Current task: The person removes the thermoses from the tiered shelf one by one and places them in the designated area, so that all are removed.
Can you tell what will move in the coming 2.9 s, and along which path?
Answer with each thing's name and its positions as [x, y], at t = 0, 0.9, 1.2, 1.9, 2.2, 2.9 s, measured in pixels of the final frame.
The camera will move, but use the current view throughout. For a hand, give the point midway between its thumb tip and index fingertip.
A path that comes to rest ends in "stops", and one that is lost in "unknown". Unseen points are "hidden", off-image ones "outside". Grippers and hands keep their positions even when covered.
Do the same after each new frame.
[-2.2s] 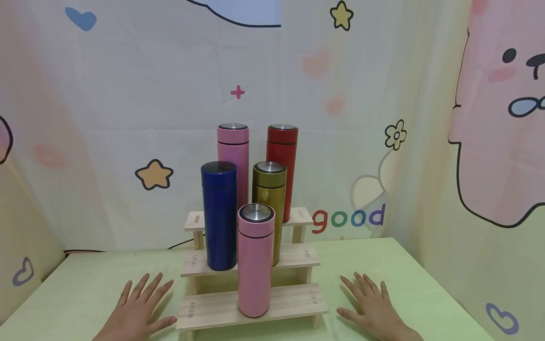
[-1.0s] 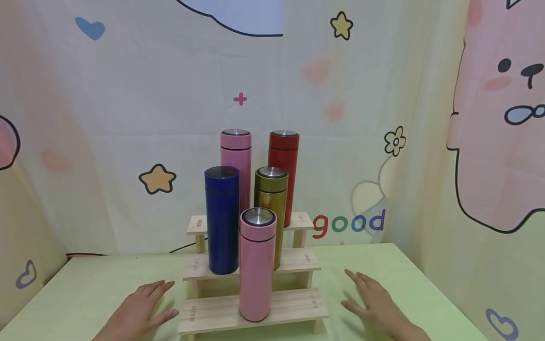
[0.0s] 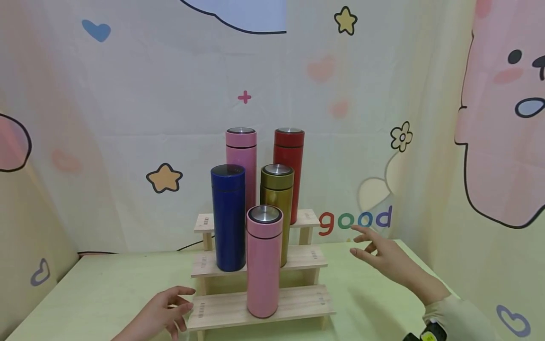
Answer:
right hand: [347, 233] [335, 178] [328, 161] [311, 141] [300, 140] [291, 147]

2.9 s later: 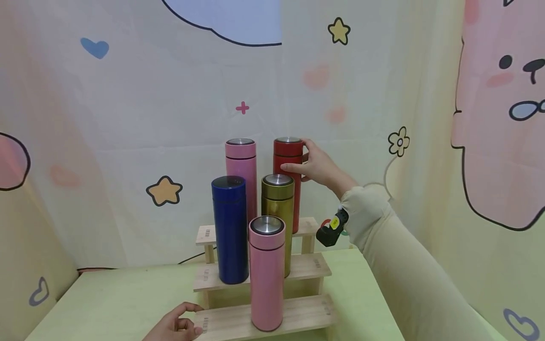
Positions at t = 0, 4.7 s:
red thermos: [290, 172] [385, 253]
right hand: [290, 155] [383, 221]

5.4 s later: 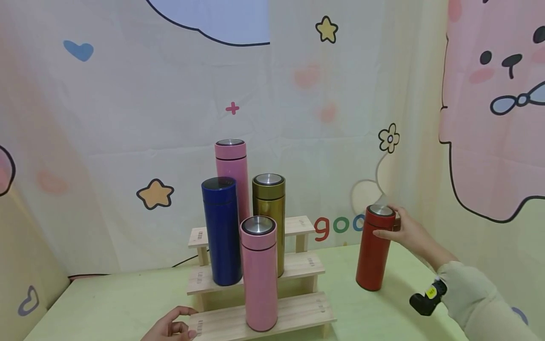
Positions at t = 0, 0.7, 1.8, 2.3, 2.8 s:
right hand: [375, 215] [379, 187] [328, 147] [291, 140] [262, 144]

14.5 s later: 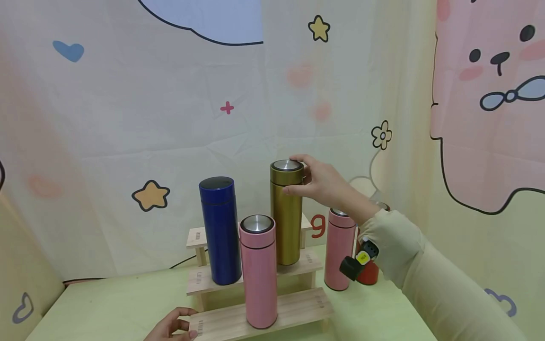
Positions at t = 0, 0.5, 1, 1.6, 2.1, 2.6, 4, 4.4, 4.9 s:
gold thermos: [287, 213] [303, 212] [322, 216] [344, 223] [357, 232] [369, 246] [381, 265] [382, 264] [383, 269]
right hand: [288, 174] [304, 172] [322, 175] [344, 182] [358, 191] [369, 207] [380, 225] [382, 224] [384, 202]

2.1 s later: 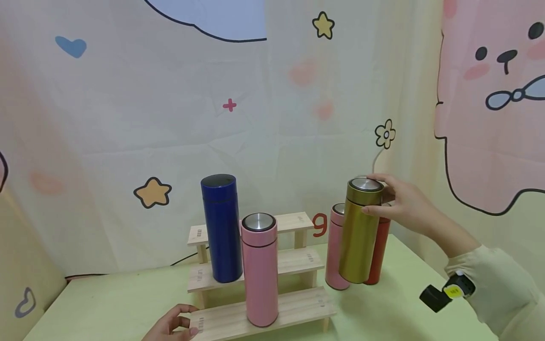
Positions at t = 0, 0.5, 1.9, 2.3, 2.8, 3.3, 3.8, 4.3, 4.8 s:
gold thermos: [359, 231] [372, 245] [383, 264] [385, 264] stops
right hand: [360, 190] [371, 206] [383, 225] [385, 223] [387, 201] [369, 176] [333, 164] [296, 164] [270, 169]

